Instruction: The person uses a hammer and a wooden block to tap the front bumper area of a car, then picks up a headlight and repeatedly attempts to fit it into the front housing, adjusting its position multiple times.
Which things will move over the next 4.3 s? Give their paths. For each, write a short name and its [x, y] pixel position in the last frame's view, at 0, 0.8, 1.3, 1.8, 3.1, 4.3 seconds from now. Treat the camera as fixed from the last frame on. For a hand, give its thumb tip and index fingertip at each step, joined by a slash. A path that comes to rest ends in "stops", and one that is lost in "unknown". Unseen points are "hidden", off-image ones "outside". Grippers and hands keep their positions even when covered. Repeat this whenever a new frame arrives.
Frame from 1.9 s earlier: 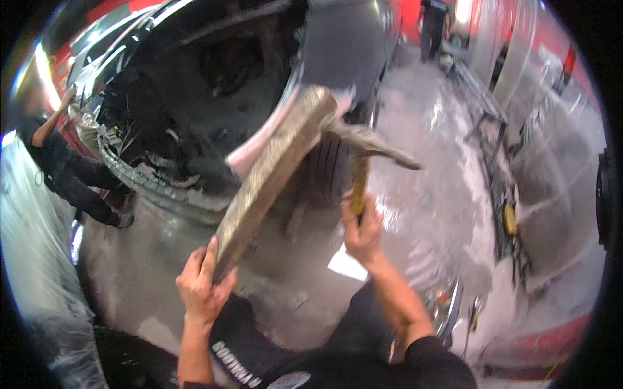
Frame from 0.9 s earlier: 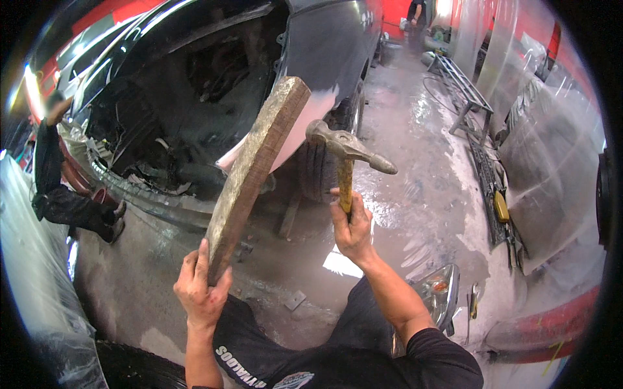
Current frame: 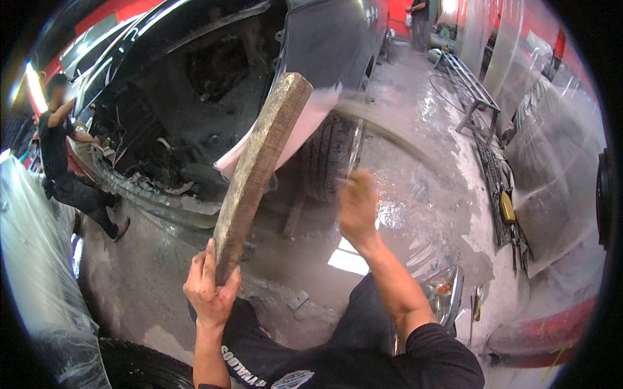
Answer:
yellow-handled hammer: [375, 151] [348, 180] [336, 183] [339, 183] [317, 189] [316, 155]
long wooden block: [256, 173] [243, 194] [238, 192] [240, 201] [238, 194] [244, 183]
left hand: [236, 271]/[214, 239] [210, 285]/[191, 256] [196, 282]/[181, 252] [194, 286]/[180, 255] [177, 278]/[165, 244] [216, 278]/[195, 246]
right hand: [346, 190]/[350, 180] [334, 214]/[336, 199] [325, 214]/[328, 197] [329, 217]/[337, 192] [313, 214]/[320, 202] [318, 192]/[320, 180]

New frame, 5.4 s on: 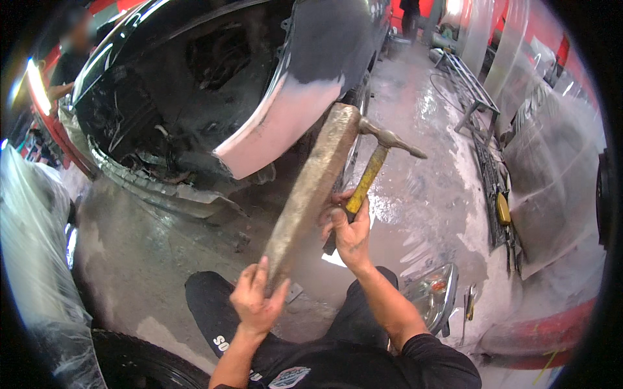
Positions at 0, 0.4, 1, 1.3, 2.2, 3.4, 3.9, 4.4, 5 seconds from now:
yellow-handled hammer: [373, 167] [387, 180] [376, 211] [374, 219] [377, 261] [400, 254] [401, 248] [417, 292] [368, 314]
long wooden block: [311, 193] [345, 199] [357, 254] [352, 255] [318, 284] [343, 288] [346, 286] [369, 330] [372, 326]
left hand: [285, 284]/[265, 256] [324, 288]/[313, 257] [224, 171]/[210, 141] [231, 183]/[214, 147] [233, 201]/[231, 177] [237, 211]/[235, 192] [225, 211]/[230, 192] [227, 207]/[226, 190] [209, 195]/[205, 181]
right hand: [334, 208]/[341, 197] [339, 217]/[359, 200] [360, 240]/[365, 228] [356, 241]/[364, 234] [346, 263]/[363, 265] [374, 271]/[393, 265] [379, 269]/[387, 264] [383, 321]/[417, 315] [356, 333]/[369, 327]

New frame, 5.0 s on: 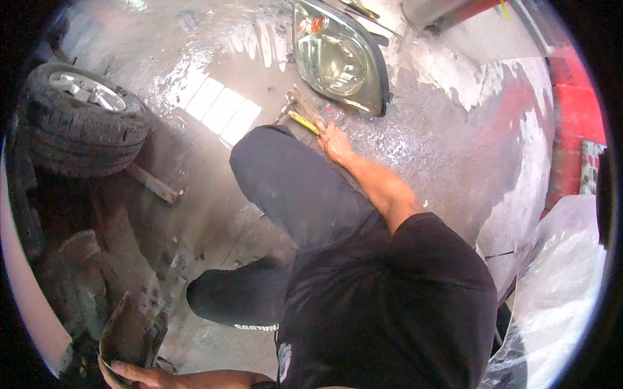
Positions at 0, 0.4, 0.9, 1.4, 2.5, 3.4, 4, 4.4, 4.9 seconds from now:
yellow-handled hammer: [301, 121] [302, 141] hidden hidden hidden hidden hidden hidden hidden
long wooden block: [318, 122] [319, 136] [322, 128] [322, 128] [322, 128] hidden hidden hidden hidden
car headlight assembly: [339, 56] [339, 56] [335, 54] [333, 56] [312, 50] [237, 5] hidden hidden hidden
left hand: [107, 358]/[98, 355] [104, 358]/[98, 357] [104, 359]/[98, 357] [109, 361]/[99, 356] [115, 358]/[98, 353] [219, 127]/[216, 65] outside outside outside
right hand: [319, 141]/[318, 124] [321, 155]/[316, 141] [359, 74]/[375, 58] [350, 64]/[366, 46] [316, 57]/[309, 18] [481, 156]/[551, 69] unknown

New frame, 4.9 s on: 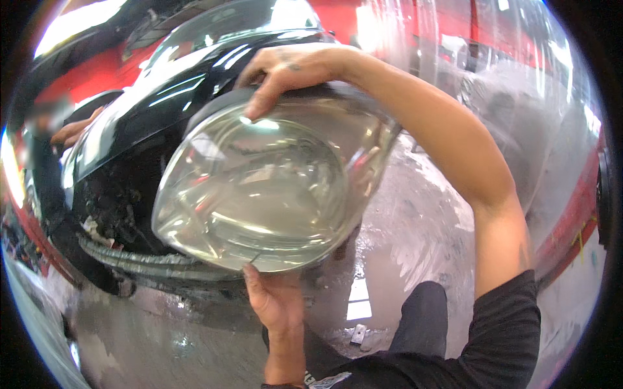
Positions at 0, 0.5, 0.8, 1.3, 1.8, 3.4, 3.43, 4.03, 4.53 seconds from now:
car headlight assembly: [271, 180] [266, 172] [272, 165] [271, 156] [267, 160] [259, 165] [258, 164] [249, 155] [257, 161]
left hand: [239, 268]/[250, 239] [250, 251]/[252, 224] [254, 247]/[254, 221] [259, 241]/[272, 216] [264, 246]/[275, 221] [158, 228]/[157, 214] [157, 228]/[156, 214] [141, 225]/[148, 217] [153, 227]/[158, 218]
right hand: [255, 123]/[245, 91] [225, 127]/[218, 92] [237, 121]/[225, 87] [328, 237]/[320, 228] [308, 228]/[298, 212] [303, 238]/[299, 211] [302, 239]/[299, 211] [300, 237]/[302, 202] [306, 238]/[301, 209]

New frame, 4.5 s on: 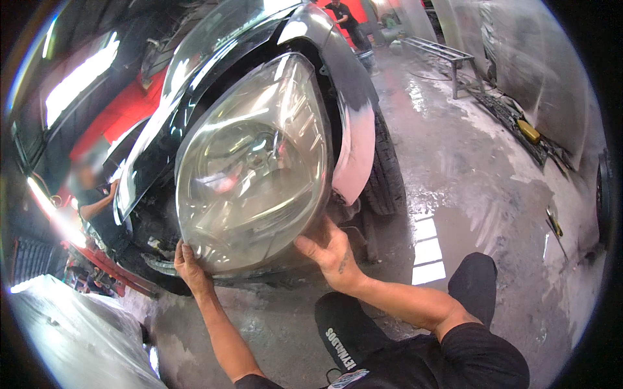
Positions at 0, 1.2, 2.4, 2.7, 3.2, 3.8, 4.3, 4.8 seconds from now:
car headlight assembly: [253, 167] [256, 167] [254, 154] [254, 152] [254, 154] [253, 151] [253, 155] [254, 159]
left hand: [184, 244]/[190, 234] [183, 244]/[188, 233] [175, 235]/[184, 226] [178, 230]/[185, 221] [175, 226]/[181, 218] [175, 224]/[180, 217] [179, 233]/[185, 226] [179, 236]/[186, 229]
right hand: [297, 239]/[302, 206] [299, 248]/[304, 213] [301, 218]/[297, 199] [284, 227]/[294, 198] [288, 223]/[292, 202] [293, 218]/[289, 203] [300, 212]/[291, 201] [293, 224]/[295, 202]

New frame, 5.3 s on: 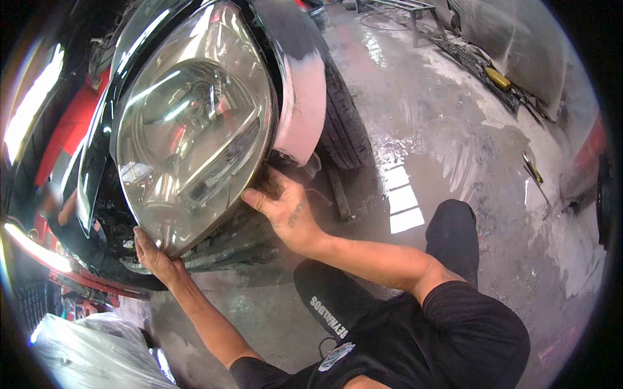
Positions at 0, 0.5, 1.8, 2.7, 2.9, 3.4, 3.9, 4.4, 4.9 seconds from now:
car headlight assembly: [195, 131] [196, 125] [180, 122] [164, 137] [164, 133] [158, 133] [174, 125] [185, 122] [196, 121]
left hand: [136, 229]/[143, 220] [143, 224]/[142, 212] [126, 230]/[139, 221] [115, 244]/[122, 230] [117, 242]/[123, 227] [108, 247]/[111, 232] [123, 234]/[138, 226] [125, 220]/[141, 218] [134, 205]/[149, 202]
right hand: [243, 191]/[244, 167] [242, 195]/[246, 164] [234, 79]/[251, 47] [246, 107]/[242, 65] [247, 104]/[242, 67] [249, 100]/[242, 67] [255, 81]/[251, 54] [249, 64]/[252, 32] [232, 29]/[230, 5]

